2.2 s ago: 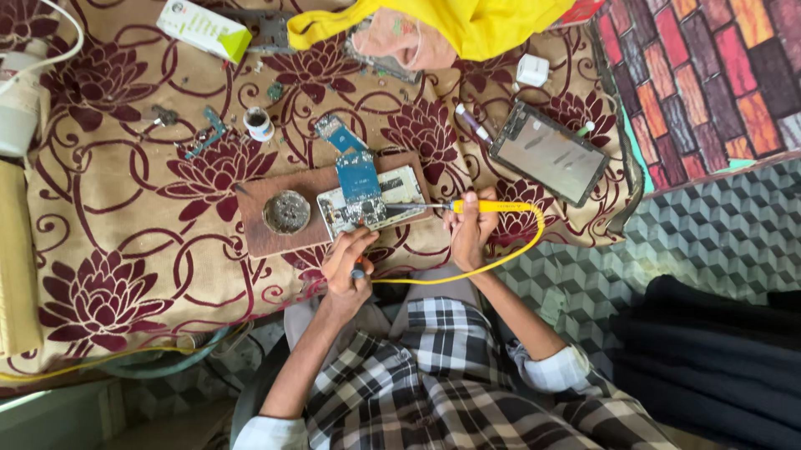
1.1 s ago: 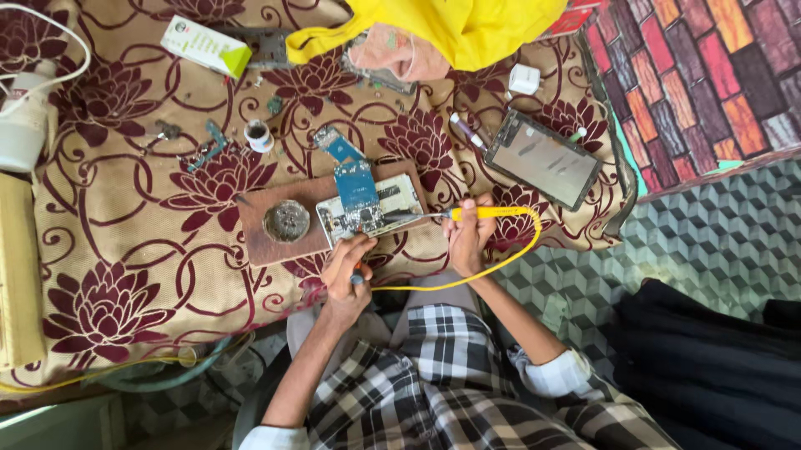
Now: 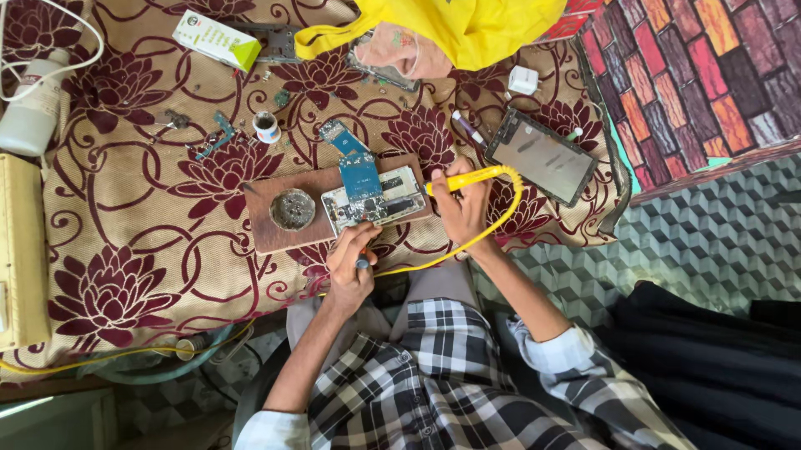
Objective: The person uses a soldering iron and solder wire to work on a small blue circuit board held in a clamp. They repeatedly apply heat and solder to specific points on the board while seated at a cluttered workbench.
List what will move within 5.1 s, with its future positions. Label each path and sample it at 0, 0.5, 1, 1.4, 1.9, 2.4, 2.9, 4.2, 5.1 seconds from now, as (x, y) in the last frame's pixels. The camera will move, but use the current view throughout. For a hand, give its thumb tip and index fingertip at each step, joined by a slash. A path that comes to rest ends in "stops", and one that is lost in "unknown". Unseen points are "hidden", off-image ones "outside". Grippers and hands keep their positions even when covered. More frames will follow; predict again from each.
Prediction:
yellow soldering iron: (451, 184) (460, 166) (450, 165) (446, 169) (446, 172) (464, 166) (463, 174) (456, 196) (458, 165)
right hand: (437, 176)/(450, 192) (429, 167)/(444, 180) (422, 170)/(439, 182) (420, 173)/(438, 182) (418, 175)/(437, 185) (433, 166)/(445, 183) (435, 172)/(450, 192) (446, 182)/(449, 199) (432, 161)/(437, 180)

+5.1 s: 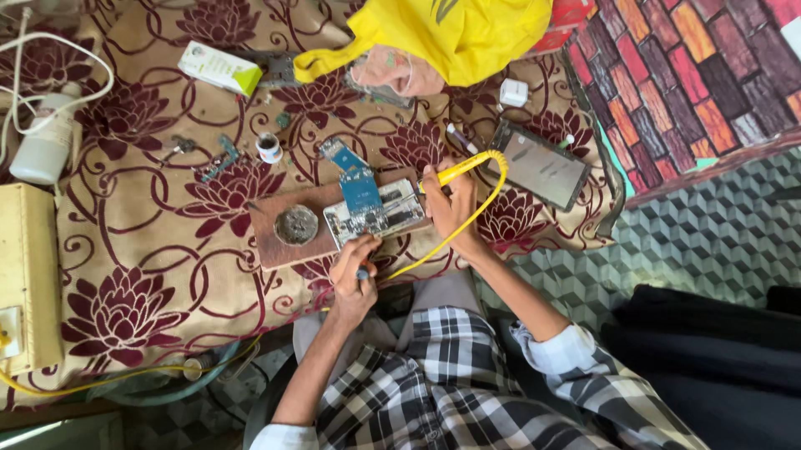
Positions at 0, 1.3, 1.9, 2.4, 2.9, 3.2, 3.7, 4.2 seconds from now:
yellow soldering iron: (451, 174) (467, 219) (466, 218) (467, 219) (468, 221) (473, 221) (465, 222) (466, 221)
small blue-handled screwdriver: (362, 271) (365, 276) (361, 265) (332, 237) (332, 235) (334, 249) (348, 258) (347, 256)
left hand: (361, 259)/(374, 240) (367, 257)/(375, 242) (360, 259)/(376, 234) (338, 232)/(353, 220) (341, 232)/(352, 222) (344, 238)/(351, 233) (355, 242)/(359, 240) (360, 244)/(362, 239)
right hand: (426, 171)/(431, 189) (464, 205)/(464, 216) (462, 204)/(464, 217) (461, 207)/(463, 221) (461, 209)/(464, 223) (466, 207)/(468, 219) (461, 208)/(462, 217) (461, 212)/(462, 221)

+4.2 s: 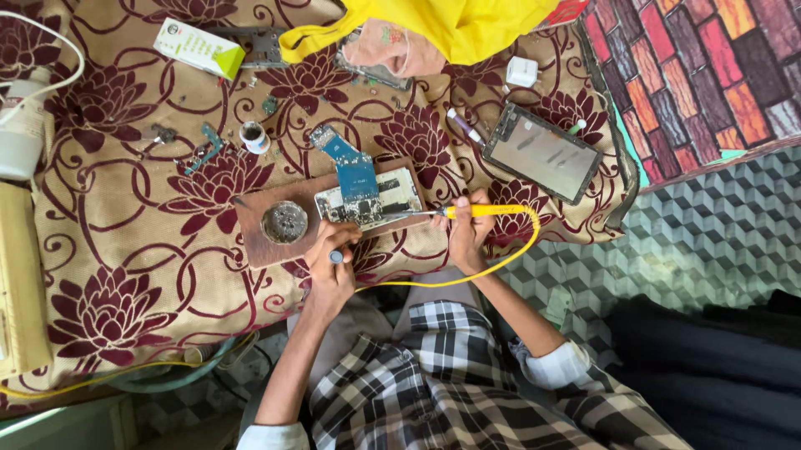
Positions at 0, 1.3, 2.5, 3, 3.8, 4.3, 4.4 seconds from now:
small blue-handled screwdriver: (337, 255) (342, 257) (344, 260) (345, 263) (347, 261) (350, 260) (354, 261)

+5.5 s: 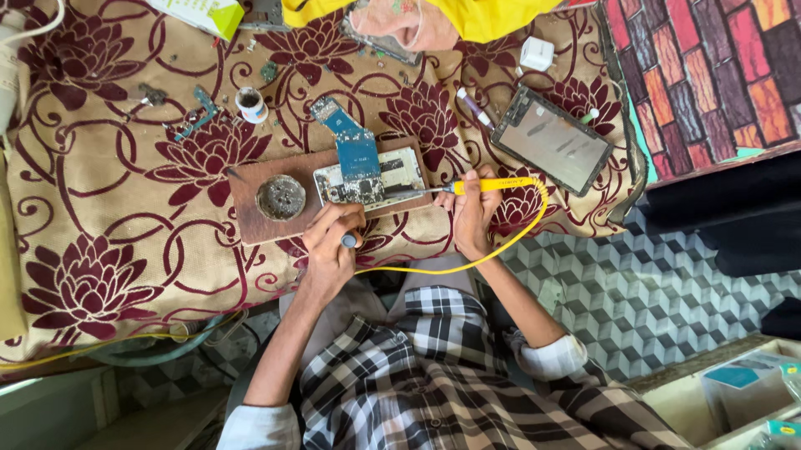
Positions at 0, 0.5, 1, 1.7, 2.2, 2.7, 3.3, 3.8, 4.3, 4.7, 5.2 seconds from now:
yellow soldering iron: (474, 186) (467, 183) (464, 138) (459, 140) (454, 135) (463, 157) (437, 117) (424, 115) (463, 141) (477, 172) (458, 168)
left hand: (356, 226)/(356, 219) (345, 223)/(353, 216) (351, 221)/(357, 213) (342, 217)/(351, 209) (343, 217)/(351, 211) (345, 219)/(352, 214) (352, 221)/(354, 213) (347, 217)/(353, 211) stops
right hand: (471, 170)/(469, 183) (466, 172)/(463, 181) (435, 135)/(445, 153) (425, 139)/(444, 156) (437, 129)/(443, 156) (458, 142)/(460, 161) (421, 112)/(438, 135) (398, 119)/(422, 129) (452, 130)/(448, 147) (473, 161)/(470, 167) (449, 156)/(456, 173)

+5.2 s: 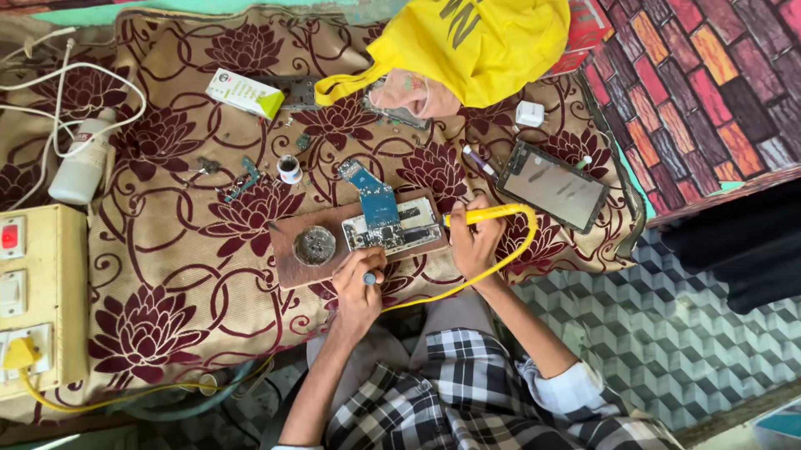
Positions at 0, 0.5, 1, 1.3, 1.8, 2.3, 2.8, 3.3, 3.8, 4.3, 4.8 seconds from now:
yellow soldering iron: (466, 217) (471, 215) (468, 215) (469, 227) (474, 198) (467, 218) (482, 235) (479, 235) (476, 238) (474, 226) (463, 216)
small blue-handled screwdriver: (369, 276) (365, 273) (371, 254) (345, 257) (356, 264) (365, 269) stops
left hand: (376, 262)/(378, 260) (372, 263)/(377, 260) (374, 253)/(380, 251) (358, 250)/(366, 252) (363, 257)/(370, 259) (370, 263)/(376, 261) stops
right hand: (457, 208)/(464, 222) (463, 207)/(465, 222) (459, 211)/(465, 227) (459, 217)/(464, 234) (445, 201)/(451, 216) (460, 209)/(459, 220) (481, 224)/(479, 234) (475, 226)/(473, 238) (476, 227)/(476, 238) (467, 217)/(467, 229) (450, 206)/(458, 221)

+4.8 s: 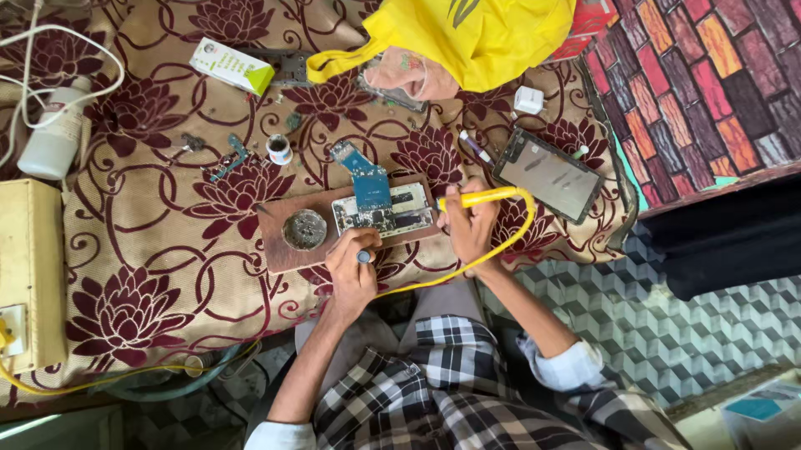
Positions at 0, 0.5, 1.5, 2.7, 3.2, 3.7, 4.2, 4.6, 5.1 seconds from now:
yellow soldering iron: (461, 200) (465, 189) (468, 209) (440, 168) (428, 162) (476, 187) (476, 220) (471, 215) (474, 227)
right hand: (447, 190)/(455, 206) (437, 180)/(448, 199) (464, 198)/(461, 210) (407, 171)/(428, 181) (401, 169)/(416, 171) (471, 177)/(463, 189) (473, 211)/(469, 221) (470, 209)/(466, 219) (471, 220)/(468, 229)

